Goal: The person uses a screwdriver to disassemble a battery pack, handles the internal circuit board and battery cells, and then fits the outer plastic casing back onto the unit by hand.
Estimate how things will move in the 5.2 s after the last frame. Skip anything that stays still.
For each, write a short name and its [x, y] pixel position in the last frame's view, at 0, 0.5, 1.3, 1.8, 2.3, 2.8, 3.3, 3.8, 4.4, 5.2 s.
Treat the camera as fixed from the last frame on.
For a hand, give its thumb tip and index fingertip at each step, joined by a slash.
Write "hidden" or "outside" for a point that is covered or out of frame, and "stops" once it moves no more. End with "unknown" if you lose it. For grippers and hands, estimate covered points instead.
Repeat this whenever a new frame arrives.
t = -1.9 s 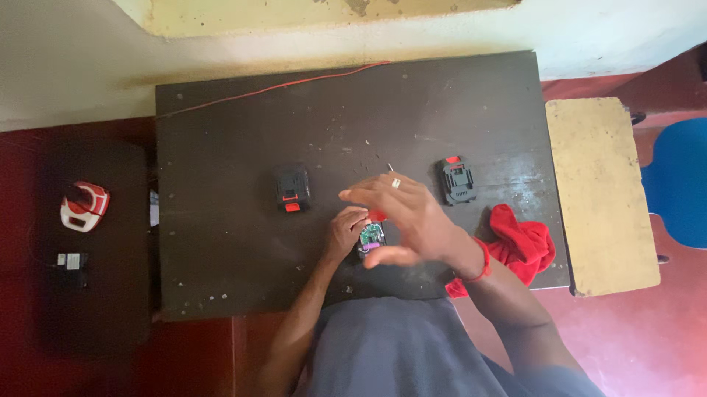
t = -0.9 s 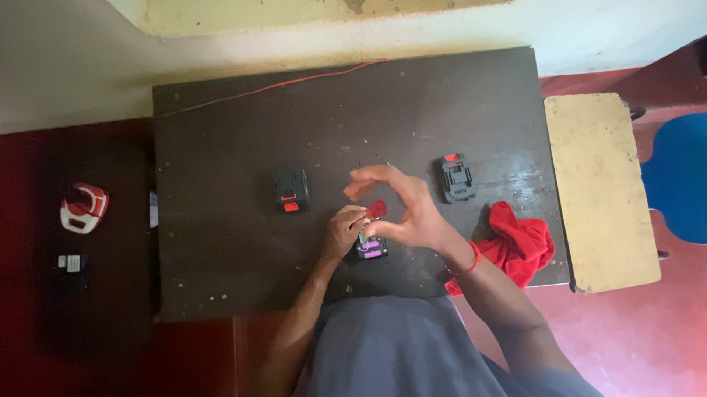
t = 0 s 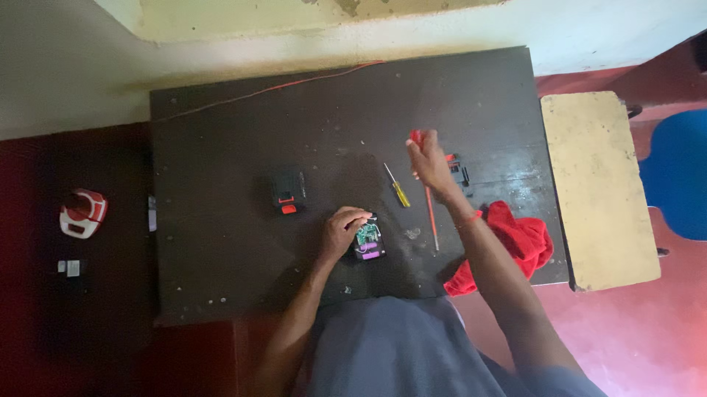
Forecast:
black battery cover with red latch: [456, 176] [456, 176] [456, 176] [473, 167] [430, 226] [403, 225] [405, 237] [399, 232] [365, 228] [370, 231]
left hand: [364, 218]/[367, 213] [349, 217]/[353, 211] [350, 212]/[356, 209] [349, 208]/[354, 205] [352, 205]/[356, 203] [363, 239]/[357, 208] [355, 230]/[355, 208] [357, 229]/[357, 205] [349, 219]/[358, 204] [369, 228]/[356, 207]
right hand: [410, 140]/[417, 139] [396, 156]/[408, 145] [457, 202]/[458, 196] [457, 187]/[486, 151] [452, 218]/[414, 219] [425, 228]/[404, 212] [437, 241]/[401, 221] [427, 239]/[404, 215] [361, 253]/[386, 210] [364, 269]/[402, 217]

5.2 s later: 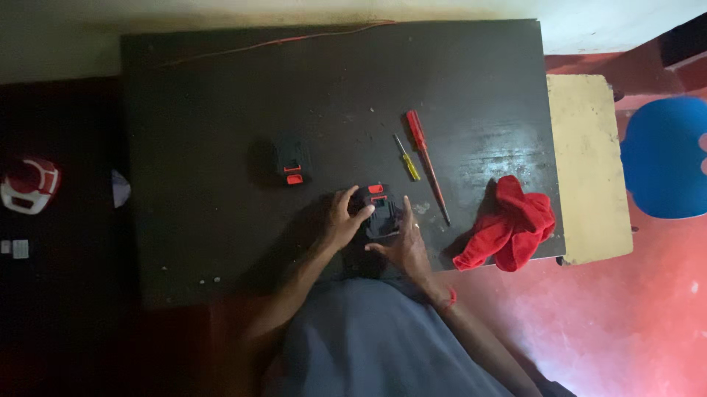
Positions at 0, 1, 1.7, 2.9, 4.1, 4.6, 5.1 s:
battery pack body with circuit board and purple cells: [378, 217] [392, 201] [389, 214] [366, 223] [370, 223] [371, 239] [376, 265]
black battery cover with red latch: [380, 211] [398, 193] [405, 214] [476, 239] [434, 240] [420, 278] [429, 291]
left hand: [372, 208]/[356, 187] [362, 179]/[386, 176] [346, 191]/[376, 174] [340, 198]/[372, 188] [358, 211]/[360, 180] [374, 256]/[360, 223] [374, 306]/[367, 266]
right hand: [366, 251]/[408, 197] [378, 238]/[446, 192] [390, 249]/[446, 203] [480, 203]/[458, 193] [454, 207]/[435, 194] [447, 274]/[438, 252] [462, 291]/[465, 263]

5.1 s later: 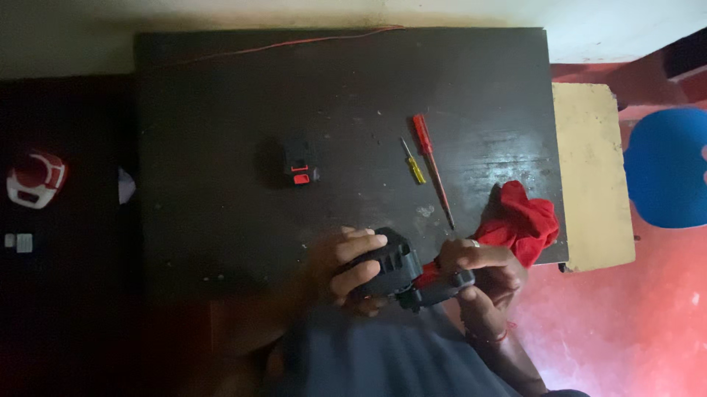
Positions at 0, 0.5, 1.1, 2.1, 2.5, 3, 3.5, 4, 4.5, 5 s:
battery pack body with circuit board and purple cells: [382, 264] [384, 261] [384, 261] [381, 260] [368, 240] [366, 256] [356, 265] [357, 259] [351, 257] [364, 221]
black battery cover with red latch: [434, 289] [401, 308] [403, 311] [402, 306] [456, 255] [469, 293] [455, 286] [449, 290] [443, 283] [443, 243]
left hand: [379, 305]/[374, 264] [381, 291]/[376, 268] [376, 278]/[377, 267] [370, 278]/[371, 264] [352, 228]/[351, 196] [344, 245]/[364, 209] [330, 226]/[367, 212] [334, 220]/[374, 211] [335, 223]/[371, 211] [334, 199]/[358, 195]
right hand: [467, 290]/[469, 263] [439, 297]/[438, 266] [431, 295]/[439, 272] [427, 292]/[436, 268] [492, 224]/[463, 200] [480, 238]/[446, 233] [469, 237]/[439, 230] [461, 243]/[432, 239] [463, 237]/[435, 228] [472, 220]/[450, 197]

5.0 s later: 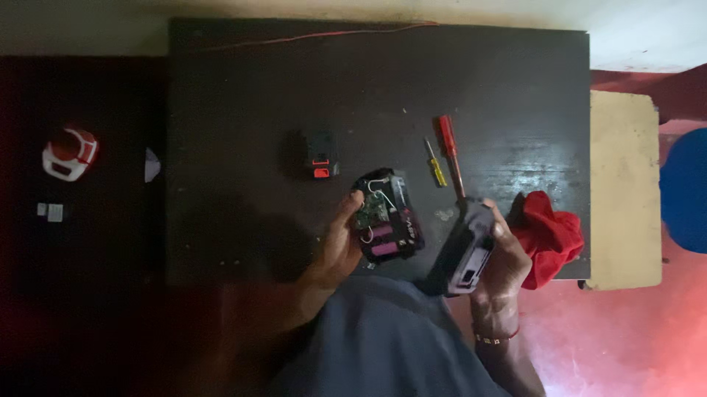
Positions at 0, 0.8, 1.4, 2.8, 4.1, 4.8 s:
battery pack body with circuit board and purple cells: [386, 217] [386, 203] [384, 206] [366, 255] [389, 212] [388, 214]
black battery cover with red latch: [465, 248] [418, 229] [425, 242] [439, 222] [406, 216] [401, 211]
left hand: [357, 192]/[382, 190] [394, 221]/[376, 183] [386, 210]/[374, 180] [337, 217]/[374, 221] [356, 197]/[377, 178] [353, 197]/[371, 171]
right hand: [499, 228]/[478, 202] [437, 260]/[466, 194] [417, 277]/[472, 225] [443, 259]/[482, 201] [402, 245]/[440, 199] [397, 242]/[432, 205]

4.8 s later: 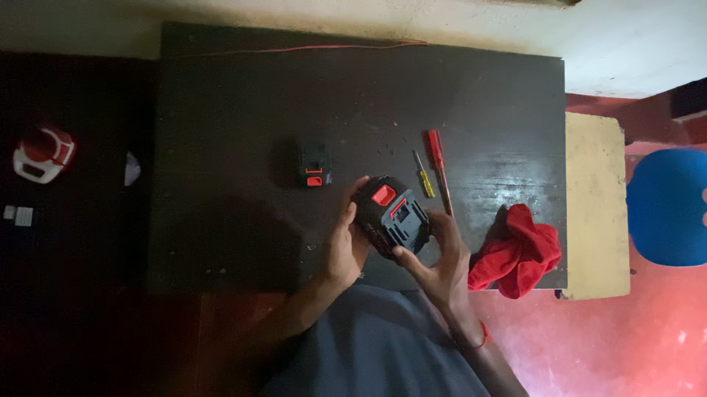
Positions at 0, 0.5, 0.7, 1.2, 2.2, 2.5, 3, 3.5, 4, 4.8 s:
battery pack body with circuit board and purple cells: [383, 222] [383, 218] [383, 215] [381, 214] [420, 254] [420, 257] [421, 248] [428, 246] [423, 254] [432, 257]
black battery cover with red latch: [397, 218] [396, 216] [395, 217] [402, 222] [452, 254] [455, 257] [442, 236] [432, 213] [427, 218] [430, 225]
left hand: [350, 204]/[366, 179] [352, 208]/[365, 178] [350, 208]/[367, 177] [359, 226]/[366, 182] [425, 296]/[420, 219] [428, 298]/[428, 221] [418, 282]/[410, 203] [406, 255]/[407, 182] [402, 262]/[402, 196] [410, 296]/[405, 200]
right hand: [393, 249]/[425, 213] [393, 253]/[429, 209] [393, 255]/[427, 207] [403, 258]/[429, 208] [469, 281]/[468, 222] [464, 285]/[466, 227] [443, 294]/[459, 211] [435, 293]/[473, 220] [428, 285]/[464, 228] [425, 276]/[470, 232]

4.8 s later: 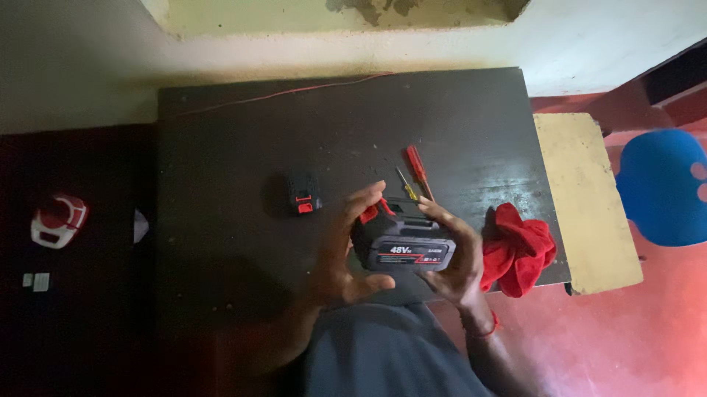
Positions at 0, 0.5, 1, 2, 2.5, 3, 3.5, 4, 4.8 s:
battery pack body with circuit board and purple cells: [407, 248] [389, 266] [393, 279] [393, 286] [367, 268] [375, 260] [383, 279] [345, 249] [353, 241]
black battery cover with red latch: [400, 219] [392, 234] [394, 250] [394, 258] [361, 237] [367, 232] [384, 251] [338, 223] [338, 237]
left hand: [388, 284]/[371, 200] [406, 304]/[382, 223] [408, 317]/[389, 243] [404, 318]/[390, 240] [324, 298]/[342, 218] [350, 296]/[357, 216] [400, 316]/[388, 248] [352, 250]/[343, 223] [331, 243]/[354, 216]
right hand: [408, 269]/[439, 221] [409, 274]/[429, 231] [402, 287]/[418, 233] [391, 284]/[414, 213] [380, 289]/[407, 244] [387, 282]/[408, 234] [388, 270]/[399, 231] [359, 279]/[368, 256] [364, 275]/[377, 240]

